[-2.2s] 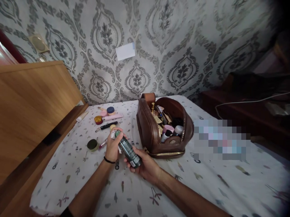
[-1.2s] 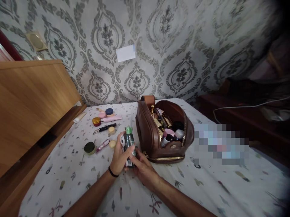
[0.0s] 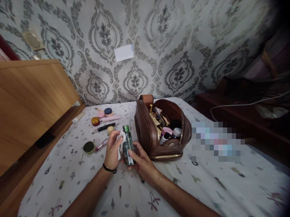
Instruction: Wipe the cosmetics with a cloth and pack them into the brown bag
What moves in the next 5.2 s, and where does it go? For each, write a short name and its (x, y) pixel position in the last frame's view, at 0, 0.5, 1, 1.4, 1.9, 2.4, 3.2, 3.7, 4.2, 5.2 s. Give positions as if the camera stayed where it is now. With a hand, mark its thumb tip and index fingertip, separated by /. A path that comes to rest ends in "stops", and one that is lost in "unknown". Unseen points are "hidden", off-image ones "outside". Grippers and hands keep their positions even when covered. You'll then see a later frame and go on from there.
green bottle with green cap: (128, 146) (127, 151) (126, 150) (129, 148) (123, 149) (127, 144) (131, 155) (133, 159) (128, 161) (144, 94)
white wiping cloth: (121, 142) (116, 142) (114, 147) (119, 148) (115, 146) (125, 152) (121, 156) (123, 157) (118, 153) (125, 79)
left hand: (123, 136)/(120, 135) (118, 132)/(118, 131) (120, 137)/(120, 135) (122, 136)/(126, 133) (117, 132)/(121, 133) (133, 152)/(127, 140) (126, 150)/(127, 150) (130, 153)/(128, 146) (126, 146)/(123, 144) (145, 75)/(133, 74)
right hand: (129, 149)/(128, 145) (130, 147)/(126, 153) (129, 149)/(127, 151) (133, 145)/(125, 154) (132, 146)/(124, 148) (134, 145)/(124, 143) (132, 149)/(120, 147) (136, 144)/(120, 150) (129, 150)/(122, 145) (136, 146)/(121, 160)

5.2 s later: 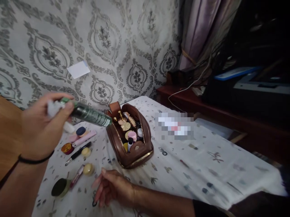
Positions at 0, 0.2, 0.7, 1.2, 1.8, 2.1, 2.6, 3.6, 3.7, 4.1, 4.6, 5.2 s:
green bottle with green cap: (88, 113) (113, 110) (119, 122) (119, 125) (120, 128) (120, 126) (120, 125) (114, 121) stops
white wiping cloth: (55, 108) (101, 100) (117, 113) (116, 116) (119, 121) (116, 121) (116, 119) (71, 133) (75, 137) (73, 147) (70, 164) (63, 174)
pink tube with silver cap: (85, 138) (85, 138) (85, 138) (85, 138) (85, 138) (85, 138) (85, 138) (85, 138) (85, 138) (87, 137) (87, 158) (90, 177)
left hand: (73, 99)/(70, 98) (109, 99)/(107, 97) (118, 114)/(119, 111) (117, 118)/(117, 116) (118, 124)/(120, 122) (116, 124)/(118, 123) (118, 125)/(119, 121) (75, 132)/(75, 136) (77, 137)/(78, 137) (82, 143)/(82, 139) (70, 166)/(76, 159) (55, 158)/(69, 152)
right hand: (103, 165)/(94, 187) (102, 169)/(93, 191) (104, 165)/(95, 187) (104, 165)/(95, 186) (103, 166)/(95, 187) (103, 166)/(95, 187) (104, 166)/(95, 187) (101, 167)/(95, 183) (100, 168)/(96, 183) (95, 172)/(93, 186) (98, 156)/(90, 166) (87, 178)/(89, 170)

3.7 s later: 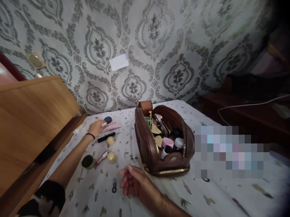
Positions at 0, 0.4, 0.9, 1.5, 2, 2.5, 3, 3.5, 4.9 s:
white wiping cloth: (104, 124) (102, 133) (99, 148) (95, 155) (109, 165) (109, 165) (109, 165) (100, 158) (111, 165)
pink tube with silver cap: (112, 127) (112, 127) (113, 148) (116, 167) (117, 169) (110, 168) (118, 173) (116, 180) (120, 182)
left hand: (106, 125)/(106, 125) (107, 132)/(108, 128) (99, 150)/(104, 145) (92, 139)/(101, 137) (115, 153)/(112, 142) unknown
right hand: (129, 164)/(120, 175) (124, 166)/(118, 177) (127, 151)/(116, 157) (116, 169)/(115, 160) (116, 168)/(117, 165) (109, 184)/(111, 167) (117, 168)/(114, 167) (114, 171)/(114, 166) (113, 174)/(113, 170)

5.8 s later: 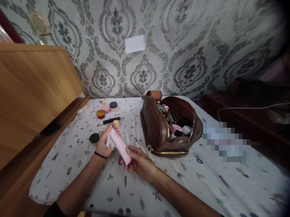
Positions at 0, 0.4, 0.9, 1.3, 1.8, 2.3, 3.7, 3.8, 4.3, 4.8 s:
white wiping cloth: (110, 142) (119, 149) (120, 143) (129, 150) (114, 137) (114, 138) (104, 136) (105, 137) (114, 140) (121, 146)
pink tube with silver cap: (120, 146) (124, 140) (126, 137) (133, 145) (127, 137) (126, 140) (117, 143) (116, 143) (121, 141) (124, 137)
left hand: (113, 125)/(115, 125) (127, 135)/(126, 132) (125, 142)/(124, 138) (126, 144)/(131, 140) (115, 135)/(116, 131) (121, 140)/(118, 133) (107, 122)/(109, 125) (106, 122)/(108, 122) (113, 124)/(115, 124) (129, 134)/(126, 132)
right hand: (126, 148)/(122, 150) (128, 145)/(125, 149) (135, 142)/(130, 139) (130, 142)/(130, 144) (136, 138)/(134, 136) (135, 138)/(130, 136) (127, 149)/(121, 149) (125, 153)/(121, 148) (122, 159)/(123, 141) (126, 154)/(126, 138)

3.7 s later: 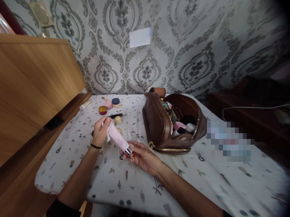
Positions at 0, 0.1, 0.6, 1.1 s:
white wiping cloth: (106, 131) (107, 132) (116, 136) (124, 141)
pink tube with silver cap: (119, 139) (119, 138) (124, 137) (126, 133)
left hand: (110, 118)/(112, 121) (109, 117)/(111, 118) (116, 120)/(117, 120) (132, 130)/(128, 128)
right hand: (129, 145)/(124, 145) (127, 148)/(124, 144) (124, 154)/(126, 137) (129, 150)/(129, 134)

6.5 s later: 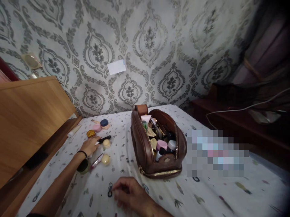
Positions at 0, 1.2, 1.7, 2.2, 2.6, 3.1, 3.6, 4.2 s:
white wiping cloth: (97, 142) hidden (91, 174) (91, 174) (99, 179) (91, 173) (100, 180) (89, 174)
slim black tube: (103, 140) (109, 186) (97, 175) (93, 177) (103, 176) (95, 177) (102, 179) (91, 175)
left hand: (98, 144)/(101, 140) (115, 172)/(113, 167) (94, 155)/(98, 151) (93, 152)/(95, 148) (104, 160)/(104, 151) (94, 152)/(96, 150) (104, 161)/(106, 154) (94, 152)/(95, 152)
right hand: (111, 194)/(111, 192) (108, 173)/(110, 173) (107, 174)/(108, 168) (102, 177)/(102, 180) (105, 183)/(104, 168) (99, 190)/(99, 171) (101, 192)/(103, 168) (102, 185)/(102, 182)

